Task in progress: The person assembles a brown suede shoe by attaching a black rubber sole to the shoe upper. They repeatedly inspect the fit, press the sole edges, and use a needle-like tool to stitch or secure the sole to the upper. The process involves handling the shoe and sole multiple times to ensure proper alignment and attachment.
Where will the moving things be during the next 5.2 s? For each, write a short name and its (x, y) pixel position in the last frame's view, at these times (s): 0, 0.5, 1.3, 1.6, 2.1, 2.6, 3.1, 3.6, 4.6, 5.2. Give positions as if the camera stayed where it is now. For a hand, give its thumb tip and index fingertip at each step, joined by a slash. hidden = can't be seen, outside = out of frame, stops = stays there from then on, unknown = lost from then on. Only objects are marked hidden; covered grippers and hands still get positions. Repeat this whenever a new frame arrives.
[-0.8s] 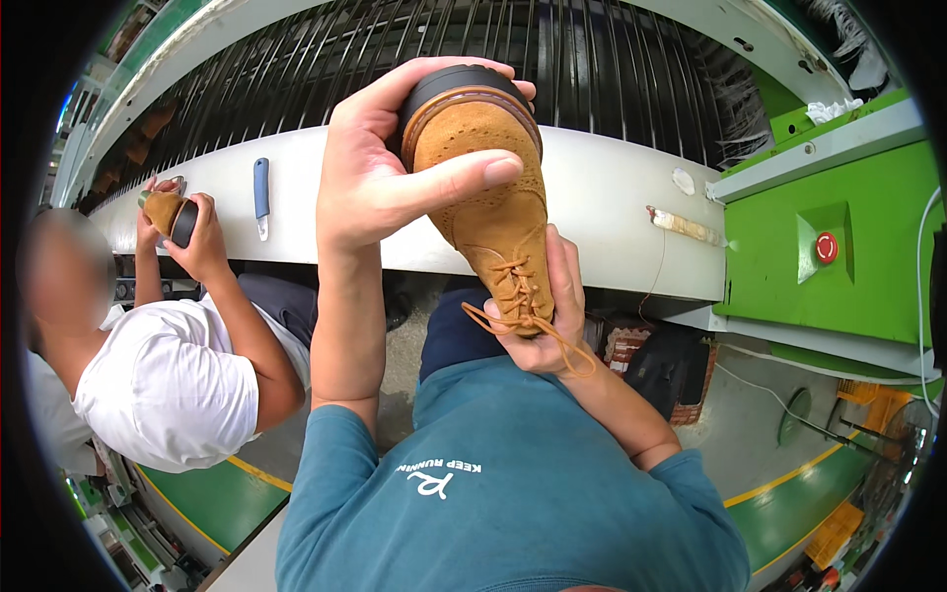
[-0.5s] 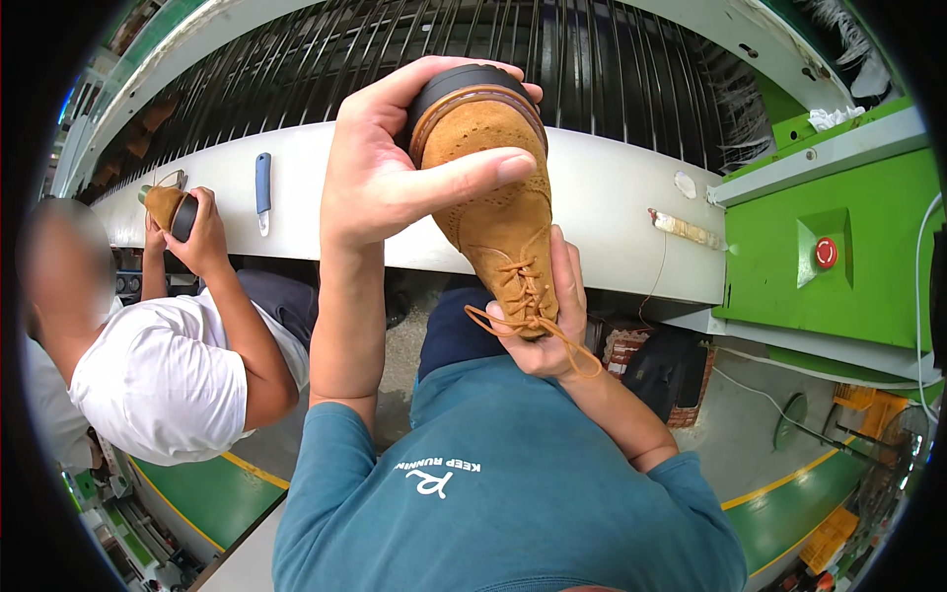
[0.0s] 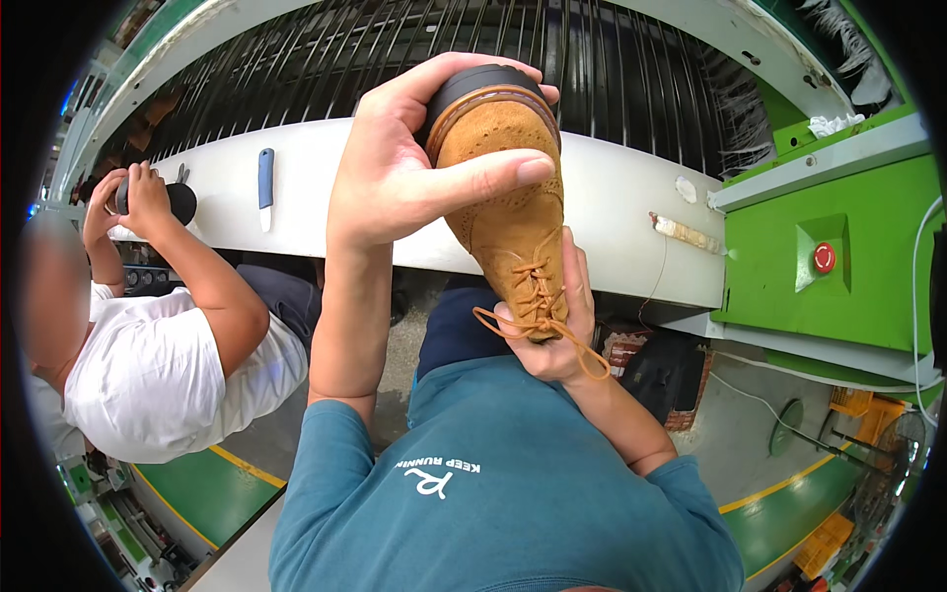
brown suede shoe upper: (511, 219) (527, 193) (614, 157) (592, 157) (570, 160) (660, 252) (596, 187) (632, 229) (621, 258) (512, 218)
black rubber sole: (488, 84) (497, 60) (555, 129) (524, 136) (503, 141) (609, 186) (515, 168) (484, 236) (449, 248) (423, 204)
left hand: (534, 161)/(533, 73) (559, 120)/(542, 63) (555, 145)/(535, 96) (533, 144)/(513, 105) (487, 144)/(488, 113) (508, 150)/(551, 128) (535, 178)/(525, 135) (450, 234)/(507, 210) (384, 243)/(483, 212) (368, 181)/(433, 139)
right hand: (501, 313)/(560, 226) (514, 290)/(574, 204) (626, 223)/(608, 174) (600, 237)/(603, 183) (587, 244)/(588, 180) (671, 243)/(624, 186) (630, 220)/(587, 193) (700, 238)/(644, 236) (737, 291)/(746, 260) (567, 329)/(576, 221)

